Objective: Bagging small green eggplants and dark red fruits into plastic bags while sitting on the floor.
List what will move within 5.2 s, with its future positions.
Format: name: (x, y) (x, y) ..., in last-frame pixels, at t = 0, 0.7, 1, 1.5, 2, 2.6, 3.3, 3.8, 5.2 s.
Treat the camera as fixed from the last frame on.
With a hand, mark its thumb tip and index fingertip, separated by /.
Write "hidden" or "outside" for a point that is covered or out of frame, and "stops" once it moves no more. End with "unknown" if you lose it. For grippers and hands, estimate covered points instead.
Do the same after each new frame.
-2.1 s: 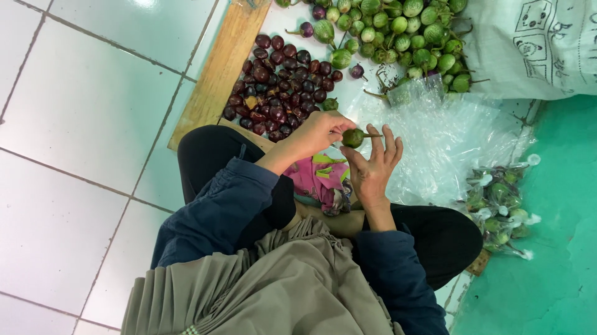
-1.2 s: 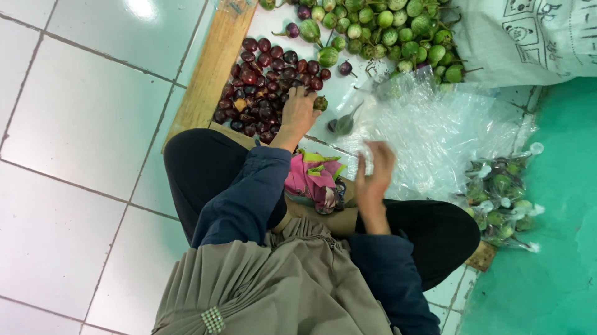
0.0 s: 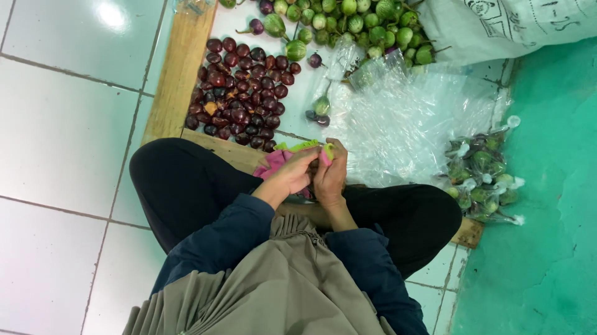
small green eggplant: (318, 132) (329, 152) (313, 157) (316, 157) (300, 140) (274, 80) (275, 85) (306, 108) hidden
pink cloth with green trim: (291, 163) (302, 168) (292, 170) (292, 168) (306, 175) (297, 174) stops
clear plastic bag with produce: (324, 102) (324, 102) (324, 102) (324, 102) (324, 102) (324, 102) (315, 101) (323, 116) (330, 124)
left hand: (325, 147)/(327, 152) (337, 161)/(330, 143) (324, 164)/(321, 144) (319, 162)/(318, 146) (312, 154)/(307, 135) (280, 84)/(278, 70) (282, 91)/(278, 73) (312, 118)/(307, 97) (315, 121)/(338, 104)
right hand: (323, 154)/(327, 148) (355, 142)/(353, 132) (320, 152)/(320, 144) (325, 150)/(323, 148) (317, 164)/(322, 157) (348, 58)/(355, 36) (337, 78)/(343, 74) (335, 120)/(333, 120) (351, 118)/(341, 120)

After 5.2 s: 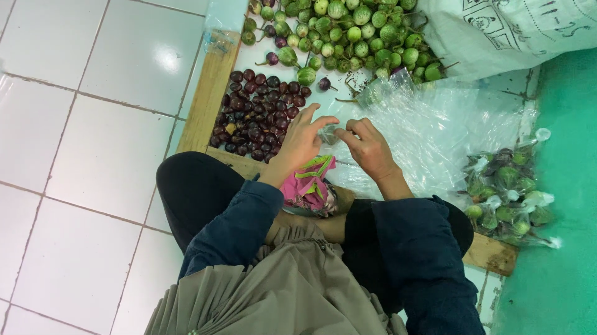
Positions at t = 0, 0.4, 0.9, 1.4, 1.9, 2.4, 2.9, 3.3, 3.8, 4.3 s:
clear plastic bag with produce: (329, 138) (328, 140) (312, 141) (308, 126) (304, 137) (301, 152) (298, 165) (307, 171) (305, 165) (304, 175)
left hand: (315, 136)/(336, 119) (331, 127)/(325, 125) (319, 130)/(307, 102) (319, 154)/(325, 127) (308, 142)/(309, 146) (307, 153)/(319, 156) (313, 165)/(314, 172) (318, 172)/(321, 177) (312, 154)/(325, 166) (317, 156)/(318, 175)
right hand: (346, 131)/(336, 133) (344, 129)/(343, 127) (329, 118)/(325, 116) (305, 111)/(304, 108) (294, 137)/(306, 129) (306, 105)/(310, 112) (299, 135)/(303, 130) (308, 135)/(324, 94) (342, 103)/(351, 93) (327, 135)/(330, 132)

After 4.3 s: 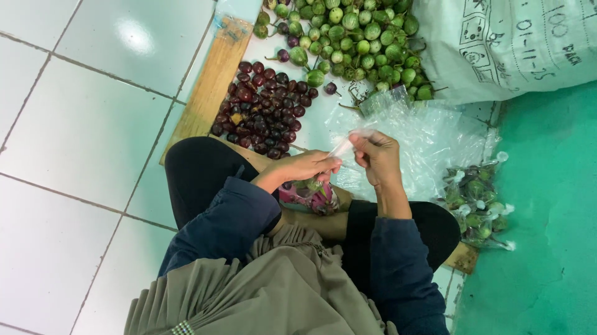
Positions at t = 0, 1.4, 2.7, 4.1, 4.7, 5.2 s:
clear plastic bag with produce: (319, 175) (322, 186) stops
left hand: (339, 158)/(335, 176) (340, 164)/(330, 182) (326, 165)/(326, 163) (324, 166)/(320, 169) (329, 169)/(327, 169) (327, 172)/(330, 168)
right hand: (351, 138)/(353, 136) (343, 172)/(335, 153) (327, 170)/(327, 166) (333, 175)/(347, 146) (327, 173)/(340, 147) (333, 170)/(333, 170)

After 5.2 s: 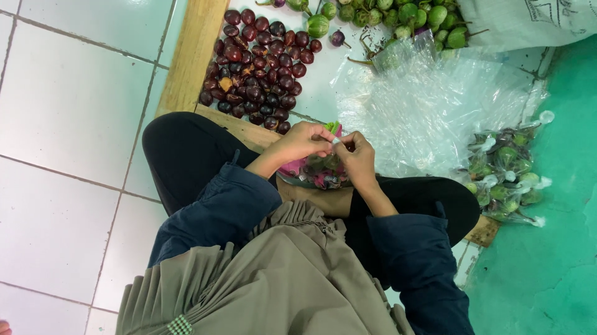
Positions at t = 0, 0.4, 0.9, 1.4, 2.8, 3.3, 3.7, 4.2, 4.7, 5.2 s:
pink cloth with green trim: (304, 168) (304, 168) (304, 168) (304, 168) (304, 168) (304, 156) (306, 159) (329, 152) (327, 165) (327, 166)
clear plastic bag with produce: (325, 165) (324, 163) (329, 163) (354, 162) hidden hidden hidden hidden hidden hidden
left hand: (330, 146)/(334, 141) (329, 141)/(327, 137) (331, 138)/(328, 140) (358, 145)/(367, 136) (331, 127)/(338, 116) (299, 104)/(300, 89) (296, 130)/(305, 123) (310, 174)/(308, 168) (307, 164)/(304, 163) (296, 133)/(298, 134)
right hand: (338, 143)/(337, 143) (333, 144)/(332, 141) (331, 145)/(332, 140) (356, 139)/(360, 135) (483, 111)/(491, 98) (310, 152)/(314, 129) (321, 164)/(320, 147) (357, 128)/(360, 129) (346, 129)/(353, 135) (345, 128)/(350, 133)

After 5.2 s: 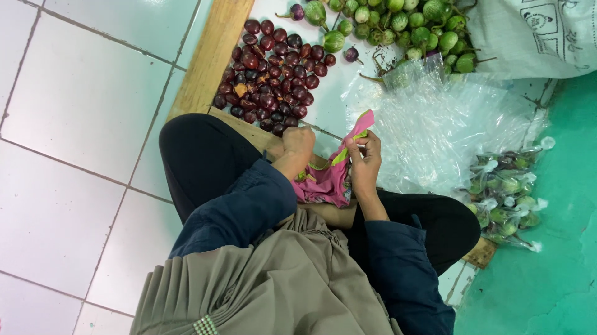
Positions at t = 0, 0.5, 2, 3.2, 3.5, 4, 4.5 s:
pink cloth with green trim: (330, 175) (322, 174) (323, 177) (336, 178) (341, 177) (344, 179) (318, 182)
left hand: (300, 141)/(302, 141) (343, 136)/(346, 126) (345, 134)/(342, 134) (340, 137)/(338, 129) (343, 137)/(341, 128) (342, 138)/(339, 128) (335, 127)/(336, 117)
right hand: (350, 139)/(355, 145) (339, 141)/(346, 125) (345, 143)/(349, 139) (344, 142)/(348, 121) (347, 141)/(351, 119) (342, 147)/(347, 126) (318, 165)/(317, 160)

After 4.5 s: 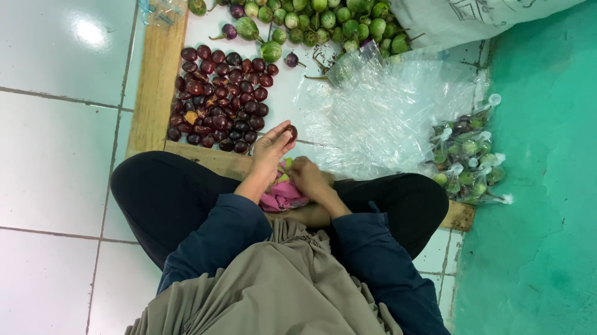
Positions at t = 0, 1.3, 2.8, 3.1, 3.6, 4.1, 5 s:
dark red fruit: (291, 133) (290, 137) (309, 147) (299, 145) (299, 150) (286, 139) hidden
empty clear plastic bag: hidden hidden (334, 144) (325, 150) (316, 156) (303, 159) (306, 163)
left hand: (290, 134)/(288, 124) (289, 136)/(288, 127) (307, 148)/(313, 122) (295, 150)/(297, 129) (296, 158)/(299, 137) (288, 145)/(287, 123) (292, 157)/(300, 124)
right hand: (288, 172)/(286, 168) (364, 113)/(366, 100) (334, 118)/(344, 121) (322, 127)/(332, 125) (316, 133)/(310, 135) (308, 141)/(296, 144) (306, 149)/(300, 151)

